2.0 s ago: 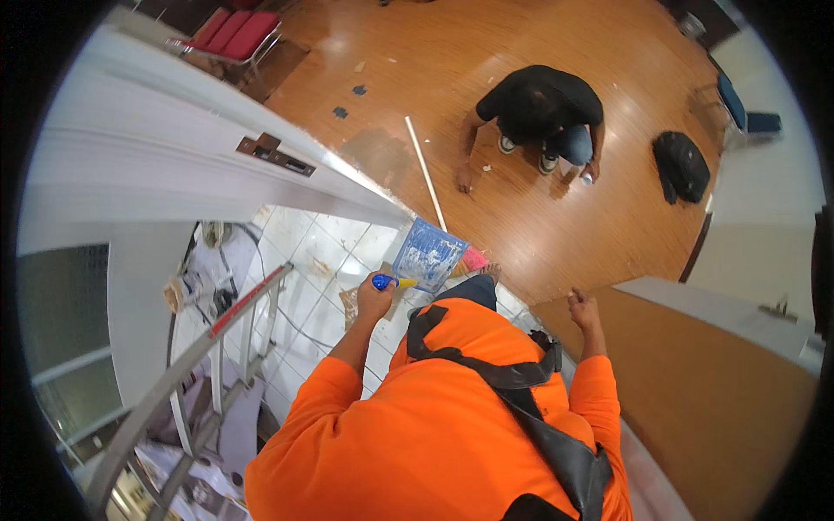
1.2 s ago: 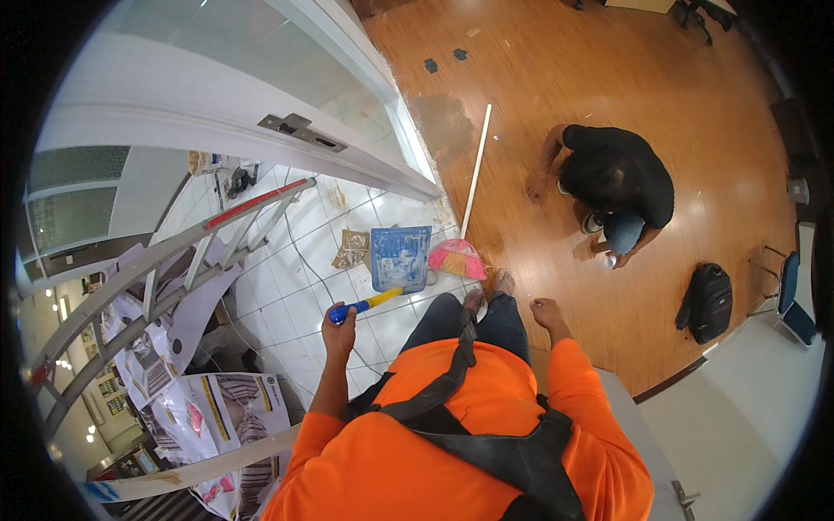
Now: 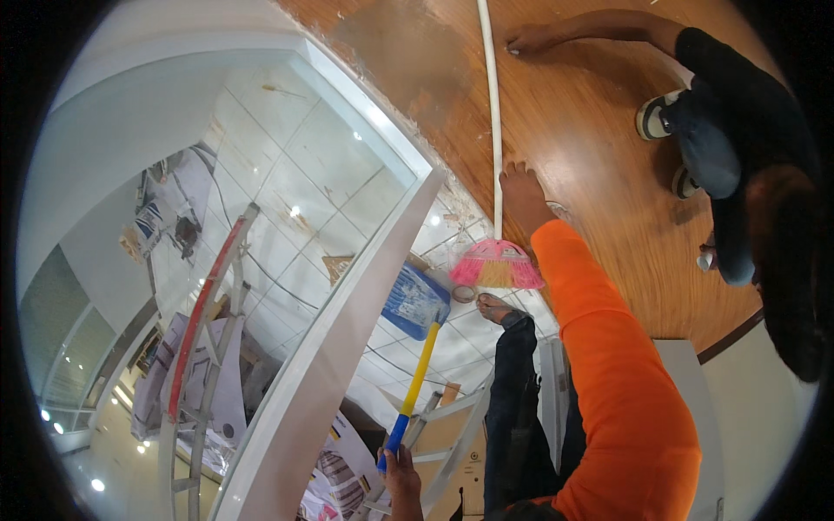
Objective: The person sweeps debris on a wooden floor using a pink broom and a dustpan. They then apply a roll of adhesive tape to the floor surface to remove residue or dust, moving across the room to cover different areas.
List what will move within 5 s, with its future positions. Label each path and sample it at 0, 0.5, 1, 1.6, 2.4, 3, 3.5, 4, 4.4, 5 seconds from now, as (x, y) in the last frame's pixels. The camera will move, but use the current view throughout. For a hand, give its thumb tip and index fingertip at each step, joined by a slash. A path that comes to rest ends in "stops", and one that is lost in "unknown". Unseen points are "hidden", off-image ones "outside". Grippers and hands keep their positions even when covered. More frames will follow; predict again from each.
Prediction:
pink broom with white handle: (496, 143) (503, 126) (484, 187) (558, 357) (542, 356) (485, 340) (537, 354) (571, 353) (544, 378) (583, 382)
blue dustpan with yellow and blue handle: (422, 310) (435, 305) (415, 317) (382, 398) (412, 438) (400, 445) (393, 437) (390, 429) (391, 418) (392, 413)
left hand: (384, 454)/(383, 447) (400, 450)/(409, 447) (372, 450)/(386, 443) (374, 451)/(376, 447) (409, 458)/(410, 455) (423, 451)/(417, 447) (421, 440)/(413, 438) (408, 434)/(401, 431) (404, 425)/(400, 423) (404, 426)/(398, 423)
right hand: (507, 185)/(508, 177) (501, 155)/(494, 143) (505, 258)/(508, 253) (572, 382)/(573, 375) (613, 411)/(619, 391) (517, 387)/(517, 361) (555, 403)/(564, 381) (579, 404)/(591, 377) (569, 437)/(583, 411) (586, 431)/(598, 415)

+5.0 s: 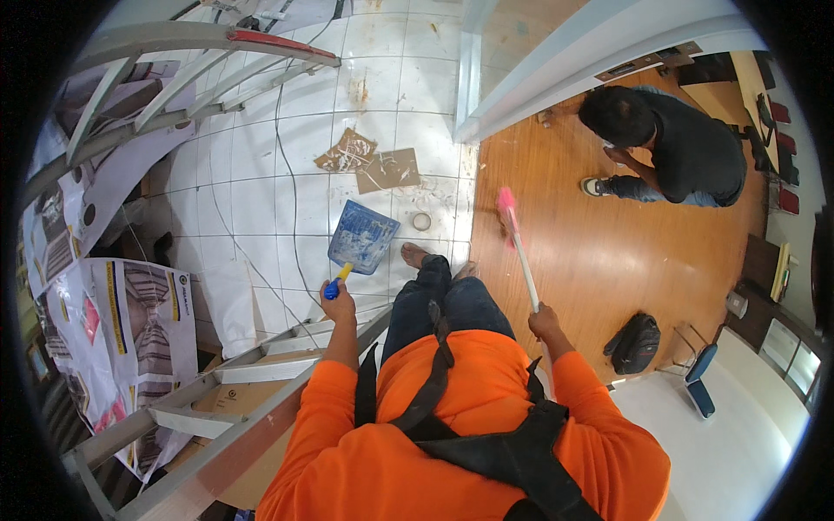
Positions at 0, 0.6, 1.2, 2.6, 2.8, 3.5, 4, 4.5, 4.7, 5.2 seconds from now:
pink broom with white handle: (528, 276) (528, 286) (539, 296) (660, 307) (676, 313) (704, 280) (697, 265) (704, 244) (709, 247) (673, 218)
blue dustpan with yellow and blue handle: (361, 244) (366, 233) (376, 233) stops
left hand: (340, 281)/(328, 282) (336, 278)/(327, 277) (327, 279)/(316, 286) (589, 223)/(577, 210) (619, 222)/(607, 212) (719, 163)/(712, 157) (736, 152)/(733, 149) (734, 158)/(730, 155) (745, 179)/(740, 176) (740, 152)/(734, 147)
right hand: (530, 311)/(535, 307) (529, 326)/(532, 321) (535, 332)/(534, 333) (644, 341)/(637, 343) (667, 333)/(659, 333) (701, 276)/(696, 278) (703, 268)/(697, 271) (714, 225)/(708, 233) (709, 227)/(705, 233) (676, 205)/(669, 209)

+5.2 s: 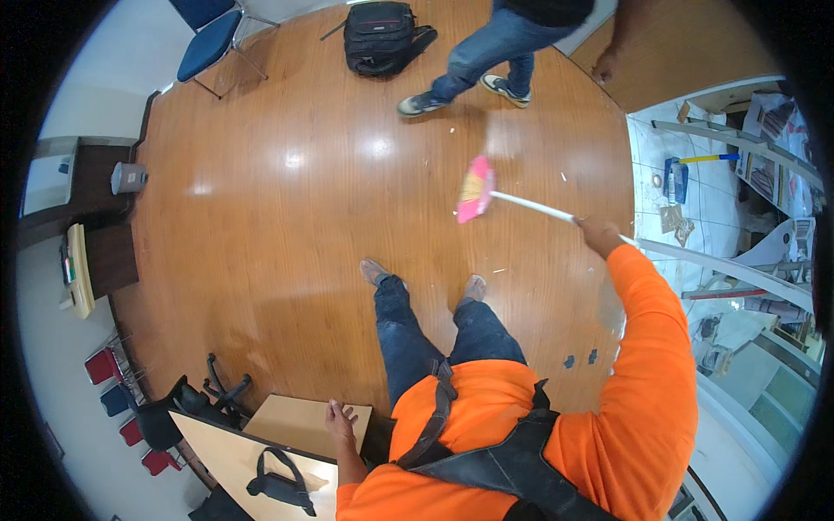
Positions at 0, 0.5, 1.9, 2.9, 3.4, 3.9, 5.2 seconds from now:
pink broom with white handle: (541, 208) (632, 227) (459, 137) (662, 152) (694, 158) (570, 37) (535, 45)
left hand: (330, 401)/(331, 399) (344, 404)/(341, 398) (291, 277)/(298, 278) (434, 200)/(423, 212) (487, 220)/(466, 236) (484, 152)/(468, 174) (559, 190)/(542, 213)
right hand: (582, 227)/(575, 219) (660, 268)/(655, 257) (495, 157)/(490, 154) (684, 176)/(678, 172) (721, 191)/(715, 183) (600, 66)/(592, 61) (575, 67)/(563, 65)

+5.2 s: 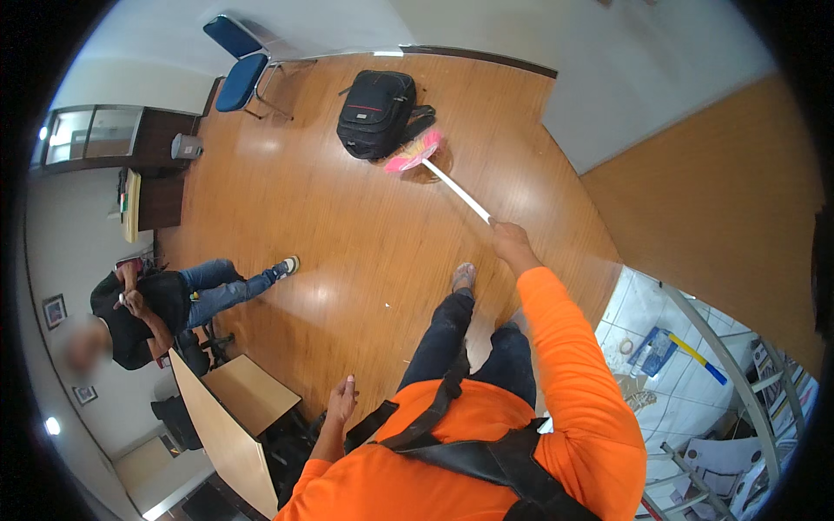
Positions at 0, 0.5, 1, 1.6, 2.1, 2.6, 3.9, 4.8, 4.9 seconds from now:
pink broom with white handle: (461, 194) (467, 176) (488, 226) (485, 223) (512, 250) (535, 284) (503, 241) (564, 359) (543, 348)
left hand: (350, 376)/(351, 377) (334, 344)/(342, 347) (349, 345)/(357, 349) (344, 341)/(354, 346) (352, 345)/(360, 349) (368, 350)/(373, 353) (376, 402)/(377, 400) (350, 331)/(350, 329) (350, 335)/(349, 330)
right hand: (501, 233)/(495, 222) (508, 223)/(505, 207) (513, 289)/(517, 273) (500, 281)/(505, 265) (529, 320)/(536, 303) (552, 345)/(565, 328) (532, 282)/(531, 274) (570, 432)/(576, 415) (557, 416)/(562, 400)

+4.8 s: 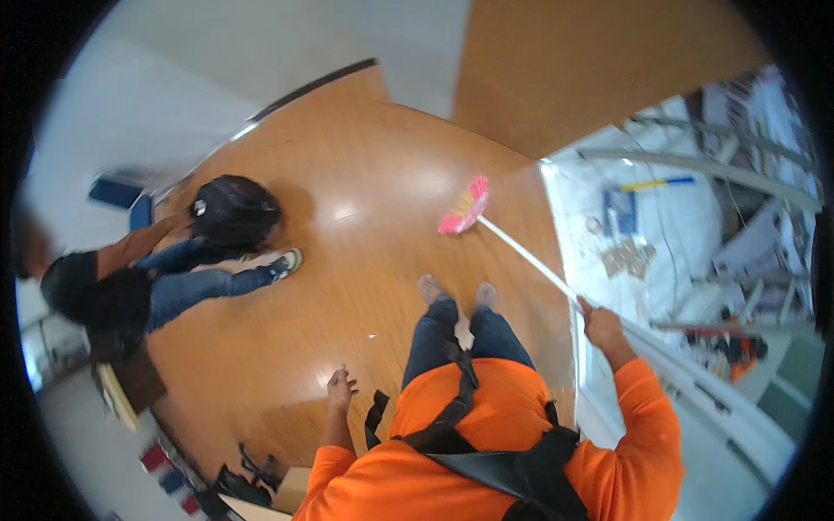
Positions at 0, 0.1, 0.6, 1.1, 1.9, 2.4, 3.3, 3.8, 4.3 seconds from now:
pink broom with white handle: (534, 260) (511, 266) (602, 276) (423, 186) (284, 114) (309, 101) (425, 163) (356, 240) (393, 201)
left hand: (341, 366)/(343, 366) (341, 367)/(341, 367) (389, 408)/(392, 408) (347, 355)/(354, 357) (237, 251)/(252, 255) (191, 202)/(200, 214) (200, 126)/(205, 134) (258, 89)/(256, 98) (353, 37)/(351, 48)
right hand: (590, 315)/(584, 298) (569, 311)/(563, 296) (624, 321)/(626, 306) (486, 227)/(480, 208) (315, 120)/(314, 112) (319, 125)/(330, 120) (406, 214)/(417, 212) (294, 275)/(312, 278) (323, 217)/(338, 223)

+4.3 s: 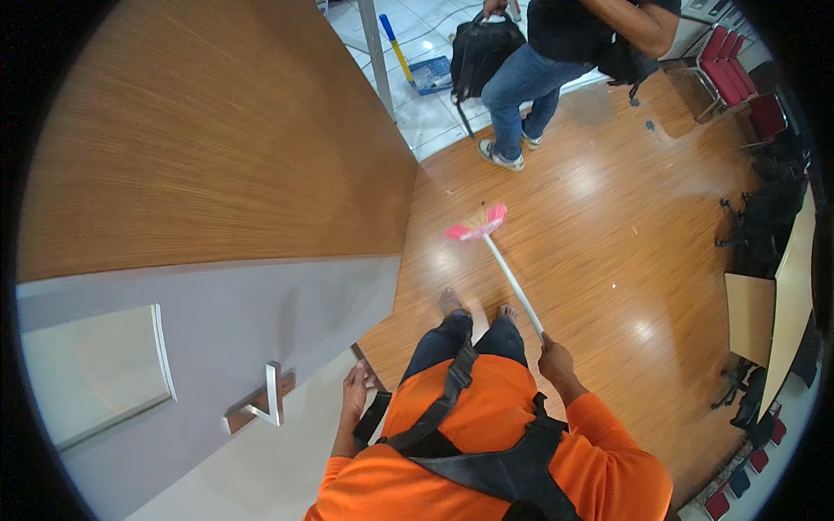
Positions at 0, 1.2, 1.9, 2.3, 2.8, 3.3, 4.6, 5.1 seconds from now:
pink broom with white handle: (516, 287) (542, 276) (688, 292) (674, 239) (626, 131) (656, 100) (535, 93) (438, 81)
left hand: (362, 365)/(368, 364) (363, 354)/(363, 357) (458, 282)/(439, 285) (441, 304)/(429, 315) (481, 265)/(461, 257) (492, 222)/(474, 246) (447, 221)/(439, 231) (452, 82)/(442, 78)
right hand: (544, 347)/(545, 332) (555, 348)/(558, 336) (670, 318)/(669, 315) (661, 250)/(659, 254) (654, 160)/(645, 162) (652, 115)/(652, 118) (565, 106)/(563, 111) (460, 47)/(453, 57)

